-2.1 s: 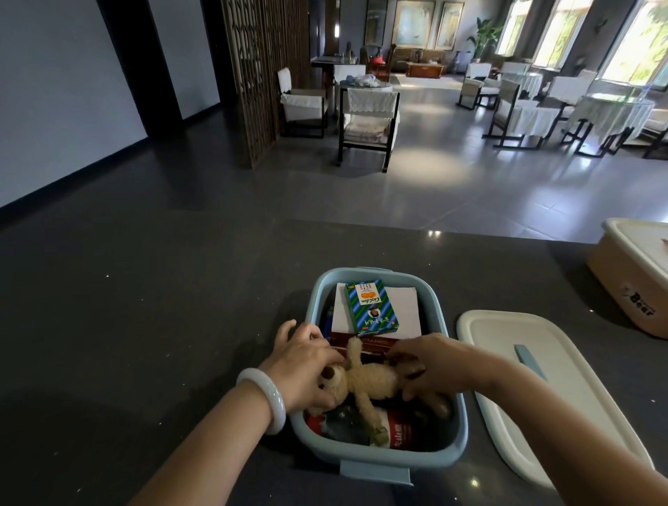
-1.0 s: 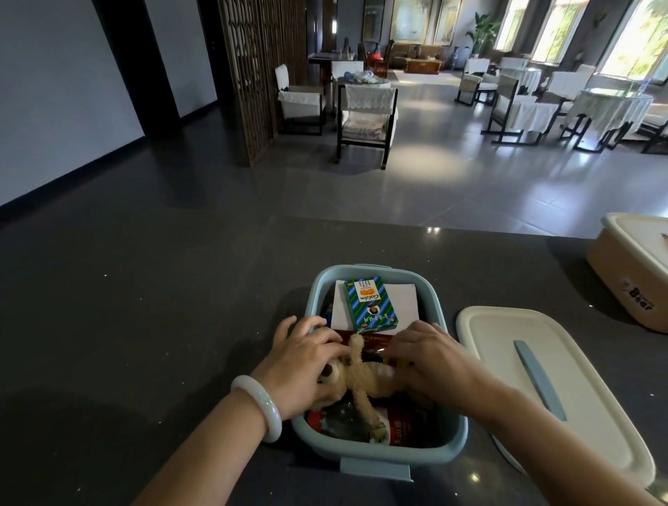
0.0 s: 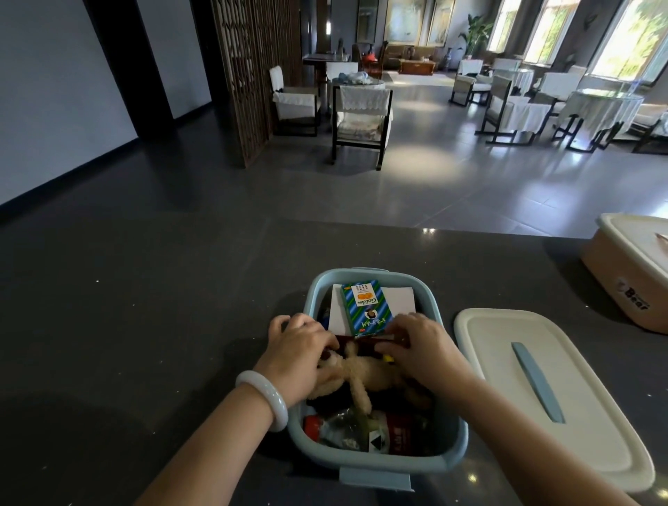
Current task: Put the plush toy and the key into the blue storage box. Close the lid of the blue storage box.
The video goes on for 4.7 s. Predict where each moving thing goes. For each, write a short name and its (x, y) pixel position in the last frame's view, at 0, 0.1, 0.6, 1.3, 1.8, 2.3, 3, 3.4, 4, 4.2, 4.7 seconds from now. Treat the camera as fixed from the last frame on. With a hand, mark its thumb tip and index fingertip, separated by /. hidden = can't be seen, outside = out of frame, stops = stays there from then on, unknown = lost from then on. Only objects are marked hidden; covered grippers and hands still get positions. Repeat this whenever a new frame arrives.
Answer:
cream lid with blue handle: (541, 384) (541, 384) (541, 384) (541, 384) (541, 384) (541, 384) (541, 384) (543, 391) (576, 333) (527, 298) (371, 338)
left hand: (343, 358)/(342, 339) (346, 339)/(343, 323) (338, 323)/(337, 302) (347, 322)/(349, 276) (352, 323)/(349, 278) (356, 323)/(353, 273) (525, 358)/(502, 333) (502, 377)/(459, 348) (519, 316)/(495, 295) (466, 275)/(453, 268) (315, 313)/(320, 306)
right hand: (376, 343)/(383, 330) (369, 328)/(386, 307) (356, 324)/(389, 296) (377, 336)/(379, 281) (382, 329)/(382, 283) (381, 321)/(388, 282) (556, 352)/(557, 324) (595, 389)/(596, 369) (635, 339)/(631, 320) (596, 299)/(589, 285) (440, 334)/(438, 320)

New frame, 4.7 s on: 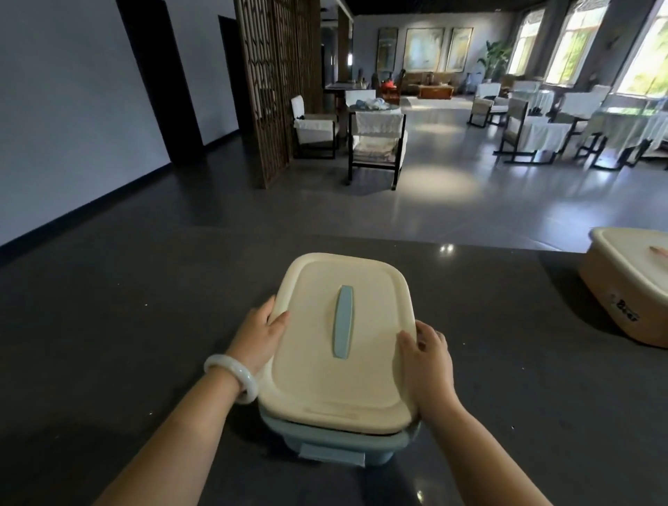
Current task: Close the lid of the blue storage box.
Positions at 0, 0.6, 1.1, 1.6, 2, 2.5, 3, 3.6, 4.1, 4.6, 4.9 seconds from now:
cream lid with blue handle: (341, 333) (345, 350) (347, 351) (349, 346) (342, 347) (341, 348) (341, 347) (345, 352) (351, 355) (370, 367) (384, 372)
blue storage box: (339, 402) (339, 402) (339, 402) (339, 402) (339, 402) (339, 402) (339, 402) (344, 399) (351, 405) (370, 416) (384, 418)
left hand: (290, 308)/(296, 303) (284, 327)/(293, 316) (291, 315)/(287, 292) (294, 312)/(287, 284) (317, 474)/(334, 378) (321, 447)/(333, 385) (318, 425)/(332, 378) (326, 368)/(321, 329) (308, 293)/(304, 275) (304, 363)/(285, 331) (290, 359)/(264, 340)
right hand: (406, 332)/(407, 321) (405, 352)/(397, 342) (402, 330)/(393, 328) (401, 320)/(416, 312) (352, 498)/(351, 379) (348, 452)/(354, 380) (353, 424)/(354, 375) (376, 371)/(380, 331) (329, 357)/(350, 322) (371, 362)/(358, 339) (323, 353)/(335, 316)

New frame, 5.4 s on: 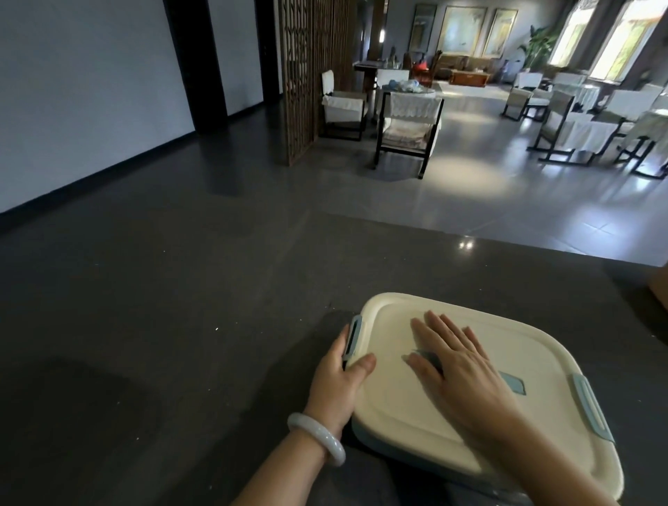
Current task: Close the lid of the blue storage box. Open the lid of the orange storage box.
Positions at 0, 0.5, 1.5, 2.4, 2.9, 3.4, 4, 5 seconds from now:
cream lid with blue handle: (472, 378) (473, 376) (468, 304) (462, 246) stops
blue storage box: (461, 428) (463, 425) (458, 348) (453, 284) (454, 277) stops
orange storage box: (661, 286) (661, 286) (661, 286) (661, 286) (661, 286) (661, 286) outside outside
left hand: (378, 355)/(356, 325) (376, 350)/(353, 314) (401, 288)/(386, 263) (413, 230)/(398, 216) (516, 254)/(510, 234) outside outside outside/(667, 300)
right hand: (414, 351)/(417, 311) (413, 351)/(416, 312) (530, 316)/(568, 301) (508, 250)/(539, 242) (624, 291)/(642, 283) outside outside outside

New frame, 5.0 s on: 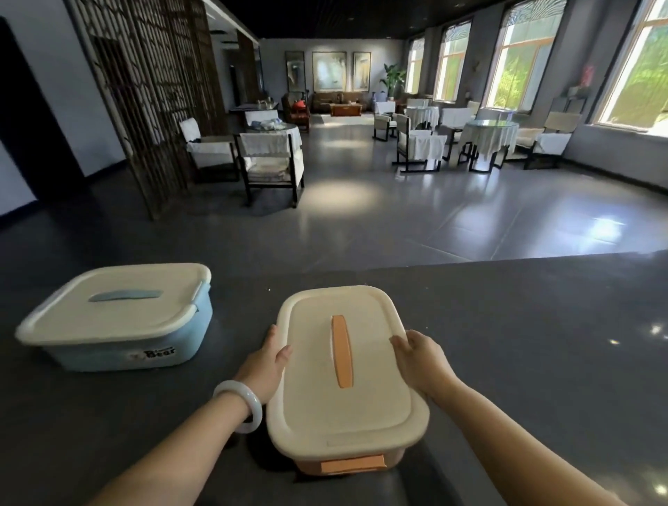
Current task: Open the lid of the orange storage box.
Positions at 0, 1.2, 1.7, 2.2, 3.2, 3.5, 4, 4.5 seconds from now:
orange storage box: (345, 405) outside outside outside stops
cream lid with orange handle: (344, 362) outside outside outside (131, 494) outside stops
left hand: (287, 342)/(273, 321) outside outside outside (75, 492)/(70, 450) (90, 505)/(76, 475) (84, 502)/(81, 455) (45, 502)/(69, 452)
right hand: (396, 336)/(399, 356) outside outside outside (180, 486)/(211, 455) (186, 494)/(242, 457) (182, 492)/(229, 448) (138, 469)/(182, 427)

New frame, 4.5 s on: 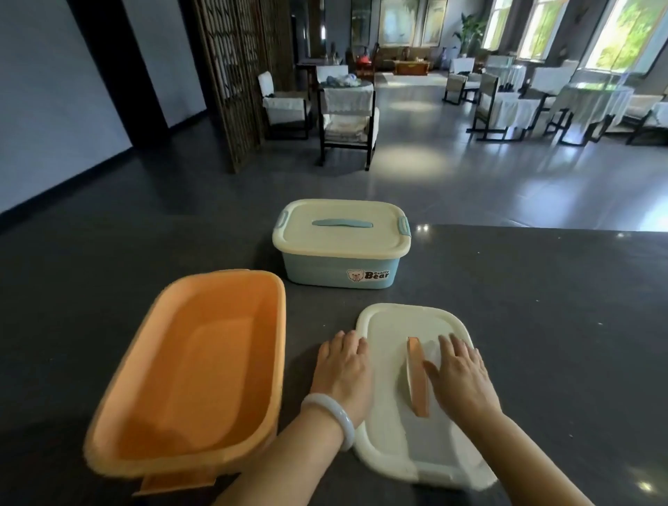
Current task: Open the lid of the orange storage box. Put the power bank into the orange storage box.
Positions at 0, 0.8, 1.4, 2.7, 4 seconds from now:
white power bank with round black display: hidden outside outside outside (183, 349)
small pink power bank with strap and sticker: hidden outside outside outside (72, 386)
left hand: (365, 364)/(365, 333) outside unknown
right hand: (426, 353)/(444, 329) outside outside outside (174, 368)/(205, 299)

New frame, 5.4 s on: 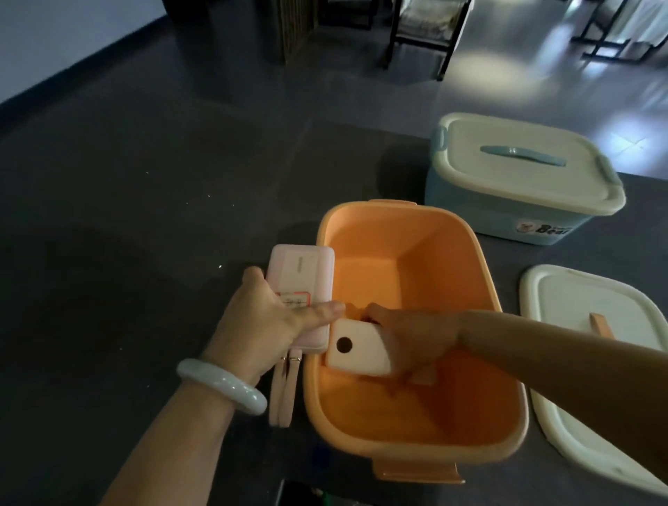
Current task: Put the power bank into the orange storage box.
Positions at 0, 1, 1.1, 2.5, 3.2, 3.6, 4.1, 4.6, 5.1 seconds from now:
white power bank with round black display: (378, 353) (384, 398) stops
small pink power bank with strap and sticker: (300, 296) (300, 300) (300, 299) (372, 259) (368, 338) (365, 340) (363, 339) (364, 339) (368, 345)
left hand: (344, 310)/(291, 278) (347, 307)/(289, 280) (345, 305)/(288, 279) (376, 264)/(321, 225) (328, 277)/(318, 257) (324, 279)/(317, 259) (324, 281)/(320, 258) (326, 282)/(323, 261) (307, 292)/(313, 297)
right hand: (386, 384)/(362, 326) (390, 378)/(367, 362) (391, 377)/(363, 362) (380, 254)/(364, 243) (373, 333)/(358, 317) (367, 332)/(356, 310) (367, 330)/(352, 312) (366, 331)/(352, 315) (354, 282)/(344, 270)

